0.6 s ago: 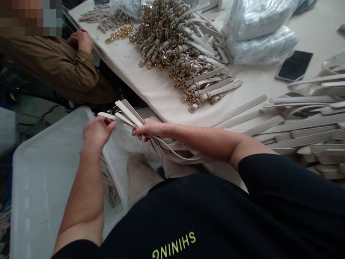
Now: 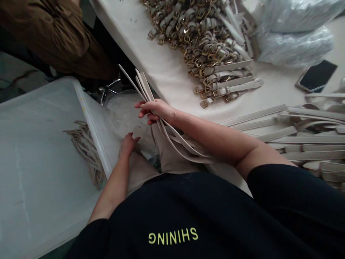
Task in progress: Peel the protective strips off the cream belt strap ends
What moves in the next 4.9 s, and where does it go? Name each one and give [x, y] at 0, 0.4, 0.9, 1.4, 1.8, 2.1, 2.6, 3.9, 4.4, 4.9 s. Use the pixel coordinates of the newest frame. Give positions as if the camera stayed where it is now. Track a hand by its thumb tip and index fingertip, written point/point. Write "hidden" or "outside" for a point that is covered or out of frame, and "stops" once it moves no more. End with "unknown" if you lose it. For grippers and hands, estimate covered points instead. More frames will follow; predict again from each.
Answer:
bunch of cream belt straps: [160, 121] [159, 120] [156, 126] [156, 131] [155, 129] [155, 129] [157, 126] [157, 134] [155, 131] [156, 135]
single cream belt strap: hidden hidden hidden hidden hidden hidden hidden [114, 115] [122, 112] [121, 133]
translucent protective strip: hidden hidden [111, 123] [124, 122] [117, 126] [89, 126] [78, 145] [133, 138] [122, 140] [92, 133]
left hand: [139, 138]/[133, 134] [138, 135]/[139, 136] [120, 124]/[118, 122] [123, 129]/[120, 126] [114, 133]/[105, 132] [93, 135]/[81, 134] [72, 133]/[62, 133] [136, 136]/[136, 136] [115, 134]/[115, 138] [82, 127]/[84, 134]
right hand: [140, 106]/[135, 107] [141, 106]/[137, 107] [136, 116]/[128, 118] [133, 125]/[134, 126] [134, 125]/[136, 125] [135, 124]/[138, 123] [136, 117]/[137, 116] [133, 132]/[136, 132] [128, 120]/[132, 125] [131, 132]/[138, 134]

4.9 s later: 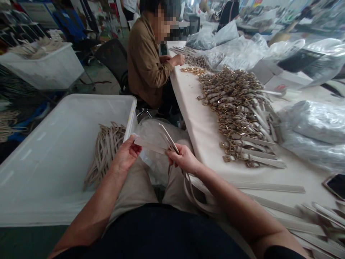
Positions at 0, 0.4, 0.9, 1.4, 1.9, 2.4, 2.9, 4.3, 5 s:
bunch of cream belt straps: [182, 164] [182, 163] [180, 166] [177, 162] [152, 163] [159, 171] [161, 170] [181, 170] [180, 172]
single cream belt strap: [156, 149] [157, 148] [158, 151] [152, 149] [74, 144] [131, 166] [132, 166] [139, 162] [136, 176]
translucent protective strip: [137, 140] [137, 140] [140, 142] [135, 139] outside [101, 167] [119, 165] [129, 160] [133, 174]
left hand: [135, 133]/[133, 138] [133, 136]/[133, 141] [145, 141]/[143, 145] [152, 149]/[151, 148] [74, 144]/[66, 142] [130, 167]/[127, 168] [137, 167]/[135, 167] [140, 162]/[134, 164] [112, 152]/[121, 148]
right hand: [165, 152]/[168, 156] [166, 151]/[170, 155] [164, 155]/[168, 159] [160, 154]/[164, 158] [130, 157]/[136, 162] [143, 169]/[147, 173] [147, 169]/[150, 172] [160, 162]/[158, 159] [162, 181]/[162, 179]

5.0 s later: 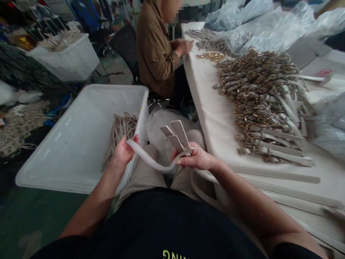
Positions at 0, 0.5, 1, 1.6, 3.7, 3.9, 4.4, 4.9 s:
bunch of cream belt straps: [191, 158] [194, 148] [193, 150] [195, 147] [195, 145] [195, 145] [196, 145] [203, 141]
single cream belt strap: [148, 160] [164, 189] [182, 191] [166, 168] hidden hidden hidden hidden
translucent protective strip: [146, 158] [167, 190] [183, 180] [166, 167] hidden hidden hidden hidden
left hand: [126, 138]/[134, 135] [160, 140]/[161, 137] unknown
right hand: [173, 164]/[173, 163] [178, 143]/[180, 145] [179, 135]/[183, 136] [182, 132]/[188, 136] [185, 126]/[186, 129] [186, 127]/[186, 129] [185, 127]/[186, 129] [199, 118]/[196, 123]

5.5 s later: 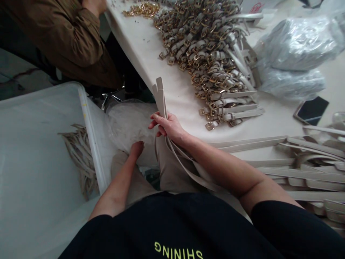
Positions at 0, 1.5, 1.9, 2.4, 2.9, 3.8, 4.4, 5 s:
bunch of cream belt straps: [167, 135] [159, 156] [159, 163] [161, 159] [163, 151] [162, 152] [159, 153] [163, 150]
translucent protective strip: hidden [130, 161] [129, 154] [130, 153] [145, 154] [145, 157] [107, 143] [101, 151]
left hand: [143, 143]/[144, 143] [127, 144]/[128, 143] [119, 136]/[122, 136] [110, 132]/[110, 129] unknown
right hand: [150, 112]/[152, 118] [128, 152]/[132, 150] [129, 165]/[136, 162] [134, 159]/[142, 160] [139, 142]/[143, 147] [138, 147]/[142, 150] [135, 144]/[141, 153] [139, 150]/[144, 148]

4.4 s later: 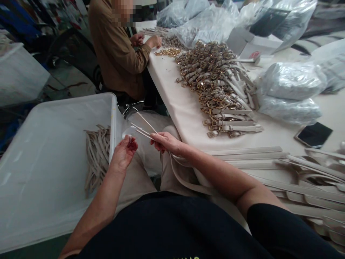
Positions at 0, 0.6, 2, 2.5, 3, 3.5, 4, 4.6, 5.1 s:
bunch of cream belt straps: [166, 147] [169, 147] [169, 148] [167, 148] [138, 156] [139, 159] [158, 158] [154, 158] [162, 153]
single cream belt strap: [146, 135] [147, 141] [147, 140] [150, 141] [78, 151] [84, 162] [118, 163] [131, 157] [135, 152]
translucent protective strip: [128, 135] [123, 138] [125, 140] [135, 138] outside [6, 172] [51, 186] [120, 157] [118, 150]
left hand: [130, 133]/[129, 139] [133, 136]/[132, 139] [136, 138]/[135, 139] [149, 143]/[148, 142] [29, 147]/[2, 147] [59, 166]/[53, 167] [95, 166]/[90, 166] [126, 160]/[124, 159] [125, 153]/[122, 150]
right hand: [149, 136]/[152, 145] [150, 143]/[154, 143] [153, 142]/[157, 142] [152, 140]/[149, 139] [106, 154]/[98, 148] [112, 163]/[108, 158] [132, 163]/[128, 158] [138, 158]/[132, 154] [144, 153]/[137, 149]

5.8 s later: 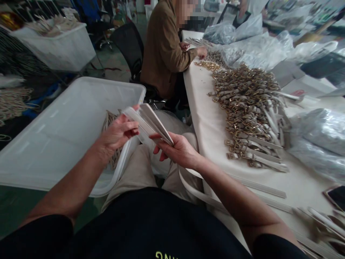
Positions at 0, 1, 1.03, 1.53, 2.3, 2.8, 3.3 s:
bunch of cream belt straps: [177, 153] [172, 164] [172, 163] [173, 165] [182, 157] [188, 152] [186, 152]
single cream belt strap: [143, 128] [149, 158] [149, 158] [157, 164] [141, 181] [178, 182] [170, 175]
translucent protective strip: [134, 118] [133, 154] [134, 154] [137, 155] [141, 181] [177, 175] [170, 175]
left hand: [139, 124]/[137, 110] [154, 163]/[153, 161] [154, 163]/[151, 162] [155, 169]/[156, 165] [121, 125]/[121, 121] [170, 152]/[169, 149] [177, 156]/[173, 150]
right hand: [156, 144]/[148, 138] [156, 160]/[152, 161] [156, 158]/[152, 159] [157, 164]/[151, 164] [165, 156]/[168, 155] [173, 136]/[177, 139] [173, 134]/[178, 139]

